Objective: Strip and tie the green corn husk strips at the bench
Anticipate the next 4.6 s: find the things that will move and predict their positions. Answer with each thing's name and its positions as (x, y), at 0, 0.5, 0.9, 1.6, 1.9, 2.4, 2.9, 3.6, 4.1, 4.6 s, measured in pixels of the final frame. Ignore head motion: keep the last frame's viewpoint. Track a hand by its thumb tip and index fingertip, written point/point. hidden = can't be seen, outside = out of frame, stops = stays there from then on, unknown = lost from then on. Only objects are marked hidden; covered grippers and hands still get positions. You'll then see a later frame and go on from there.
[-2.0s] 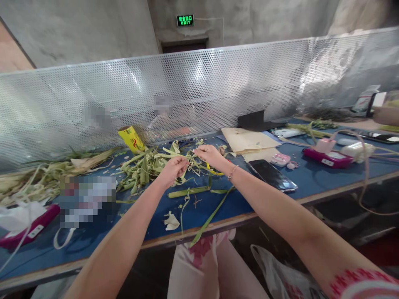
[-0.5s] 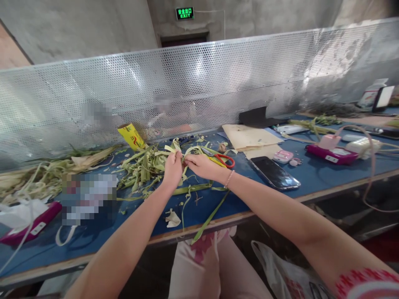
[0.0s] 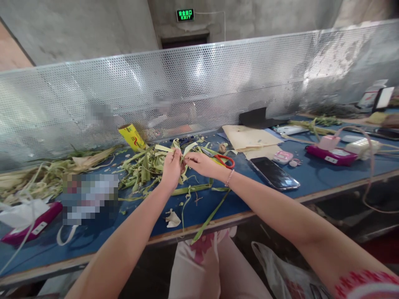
left hand: (181, 148)/(179, 158) (181, 152)/(183, 155) (184, 158)/(187, 154) (186, 158)/(188, 159) (188, 157)/(189, 157) (189, 159)/(189, 159) (192, 161)/(190, 161) (189, 157)/(190, 160) (191, 160)/(187, 165) (188, 156)/(184, 158)
right hand: (185, 161)/(187, 166) (187, 159)/(191, 160) (192, 154)/(193, 156) (190, 157)/(192, 159) (190, 153)/(193, 157) (189, 156)/(193, 160) (190, 156)/(193, 160) (191, 154)/(195, 158) (191, 158)/(196, 160) (190, 155)/(191, 156)

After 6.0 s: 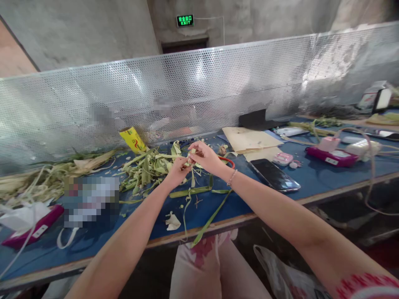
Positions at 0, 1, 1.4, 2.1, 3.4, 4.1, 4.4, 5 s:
left hand: (191, 167)/(193, 164) (191, 167)/(192, 166) (189, 164)/(187, 160) (184, 157)/(186, 159) (190, 163)/(185, 161) (191, 162)/(187, 169) (188, 160)/(185, 167) (192, 162)/(188, 169)
right hand: (190, 155)/(190, 151) (192, 154)/(189, 150) (197, 158)/(191, 159) (189, 157)/(190, 162) (193, 153)/(193, 154) (189, 156)/(193, 157) (195, 151)/(196, 157) (196, 152)/(199, 152)

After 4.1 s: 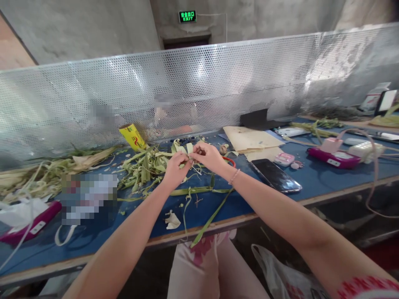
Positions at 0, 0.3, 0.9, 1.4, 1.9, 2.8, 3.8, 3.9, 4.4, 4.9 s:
left hand: (191, 161)/(187, 167) (189, 158)/(185, 165) (192, 160)/(189, 167) (191, 160)/(189, 168) (196, 166)/(194, 170) (190, 156)/(192, 163) (192, 159)/(192, 161) (192, 158)/(191, 161) (191, 160)/(190, 161) (184, 165)/(186, 159)
right hand: (190, 155)/(193, 155) (196, 150)/(196, 156) (197, 150)/(200, 150) (195, 149)/(196, 146) (189, 161)/(188, 157) (194, 157)/(184, 156) (189, 155)/(182, 154) (190, 153)/(181, 154) (188, 160)/(189, 160) (188, 160)/(193, 161)

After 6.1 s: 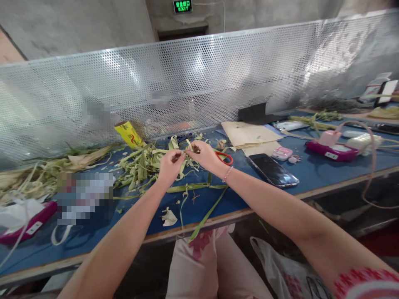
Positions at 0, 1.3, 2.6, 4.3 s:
left hand: (185, 155)/(184, 156) (176, 151)/(175, 156) (165, 145)/(166, 151) (180, 148)/(177, 156)
right hand: (188, 152)/(190, 153) (183, 157)/(186, 159) (194, 139)/(196, 142) (187, 147)/(187, 149)

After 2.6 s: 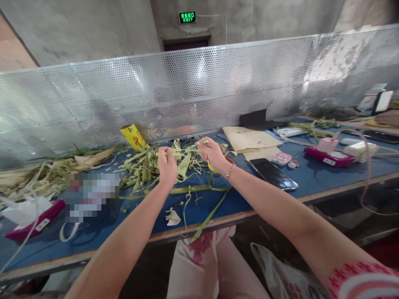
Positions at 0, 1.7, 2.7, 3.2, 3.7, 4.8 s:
left hand: (170, 148)/(171, 153) (184, 151)/(181, 158) (192, 153)/(190, 159) (194, 152)/(190, 157) unknown
right hand: (197, 143)/(199, 146) (191, 150)/(191, 152) (193, 151)/(192, 154) (196, 146)/(195, 149) (193, 149)/(195, 151) (192, 156)/(192, 159)

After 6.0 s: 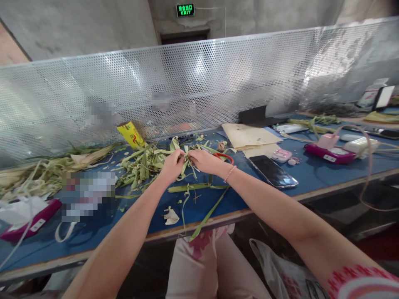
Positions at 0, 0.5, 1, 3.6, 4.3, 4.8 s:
left hand: (184, 158)/(185, 159) (186, 157)/(186, 158) (183, 155)/(185, 156) (164, 138)/(166, 136) (185, 163)/(186, 166) (183, 158)/(185, 161)
right hand: (193, 158)/(191, 163) (192, 157)/(189, 161) (191, 154)/(188, 155) (226, 103)/(210, 85) (188, 156)/(191, 161) (187, 152)/(189, 155)

